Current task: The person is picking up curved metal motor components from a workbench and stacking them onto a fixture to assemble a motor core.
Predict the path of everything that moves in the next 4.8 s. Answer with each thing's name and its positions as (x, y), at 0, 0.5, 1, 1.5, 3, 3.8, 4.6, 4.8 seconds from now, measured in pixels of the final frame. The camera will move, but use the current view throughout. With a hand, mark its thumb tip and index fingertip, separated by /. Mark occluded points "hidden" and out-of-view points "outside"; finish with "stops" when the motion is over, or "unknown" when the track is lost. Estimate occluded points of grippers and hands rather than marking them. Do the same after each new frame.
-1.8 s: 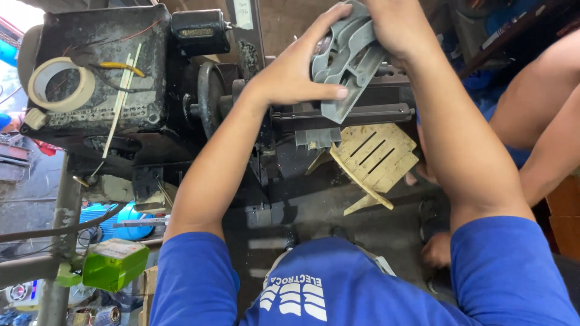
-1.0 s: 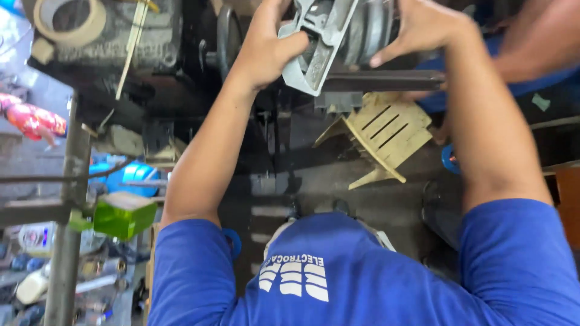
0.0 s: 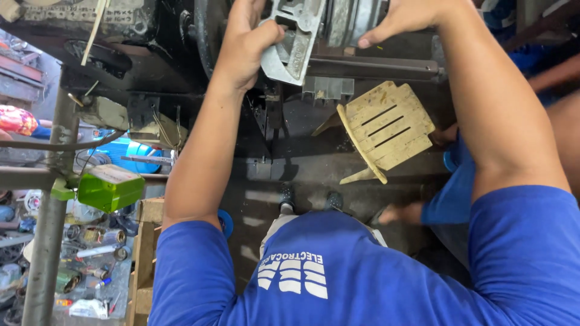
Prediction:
grey semicircular metal form: (361, 20) outside hidden hidden outside (402, 4) (404, 143) (404, 180)
grey semicircular metal form: (337, 20) (344, 5) outside (333, 19) (289, 41) (367, 50) (385, 163) (383, 197)
grey semicircular metal form: (295, 41) (320, 27) (327, 17) (316, 32) (277, 54) (334, 67) (373, 181) (367, 209)
left hand: (280, 31)/outside (301, 25)/outside (311, 13)/outside (308, 19)/(312, 1) (258, 49)/(259, 22) (350, 75)/(332, 40) (360, 149)/(363, 129) (355, 176)/(363, 155)
right hand: (367, 43)/(352, 26) outside outside (335, 70)/(341, 50) outside (370, 92)/(383, 57) (421, 188)/(446, 156) (427, 214)/(454, 175)

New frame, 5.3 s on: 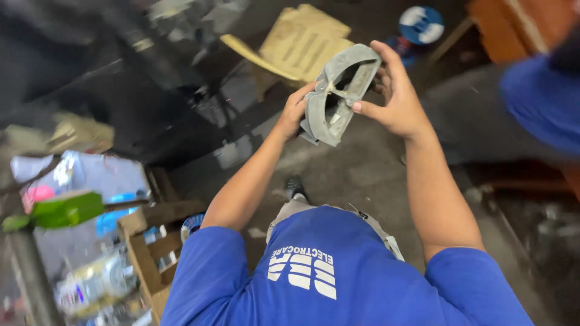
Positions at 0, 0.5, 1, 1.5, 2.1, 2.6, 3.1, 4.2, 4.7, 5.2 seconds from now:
grey semicircular metal form: (343, 92) outside outside outside outside outside outside outside stops
grey semicircular metal form: (324, 104) (553, 220) outside outside outside outside outside outside outside outside
grey semicircular metal form: (313, 118) (535, 224) outside outside outside outside outside outside outside outside
left hand: (314, 99)/(325, 86) (545, 199)/(552, 192) outside outside outside outside outside outside outside outside
right hand: (353, 106)/(373, 47) outside outside outside outside outside outside outside outside outside

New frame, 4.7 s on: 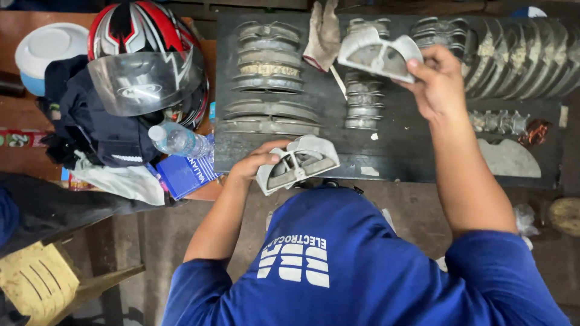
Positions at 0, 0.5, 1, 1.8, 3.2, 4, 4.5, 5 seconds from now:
grey semicircular metal form: (381, 56) (250, 14) (243, 35) (244, 55) hidden (240, 63) (265, 52) outside
grey semicircular metal form: (297, 165) (256, 194) (246, 193) (254, 176) (238, 144) (242, 82) (268, 68) (237, 61)
left hand: (278, 159)/(296, 148) (232, 198)/(244, 178) (223, 196)/(236, 174) (233, 177)/(250, 158) (228, 146)/(236, 124) (251, 75)/(257, 57) (276, 67)/(273, 33) (229, 55)/(228, 42)
right hand: (407, 59)/(417, 59) (292, 20)/outside (268, 42)/(259, 27) (270, 59)/(267, 41) unknown

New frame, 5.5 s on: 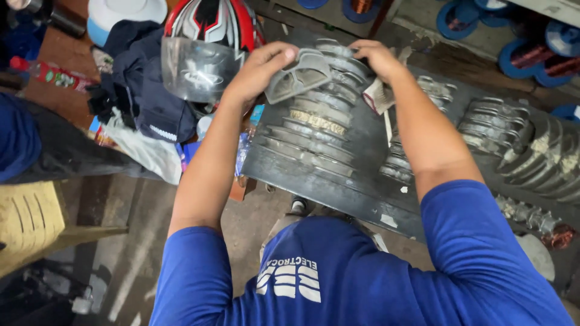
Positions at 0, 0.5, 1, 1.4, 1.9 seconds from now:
grey semicircular metal form: (298, 77) (350, 22) (343, 51) (337, 63) (330, 56)
large semicircular metal form: (304, 158) (304, 158) (304, 158) (304, 158) (299, 185)
left hand: (291, 56)/(300, 56) (343, 15)/(352, 9) (339, 36)/(340, 32) (332, 57)/(330, 44) (264, 183)/(284, 182)
right hand: (356, 57)/(346, 49) (362, 38)/outside (350, 42)/(353, 39) (342, 59)/(345, 56) (347, 61)/(349, 44)

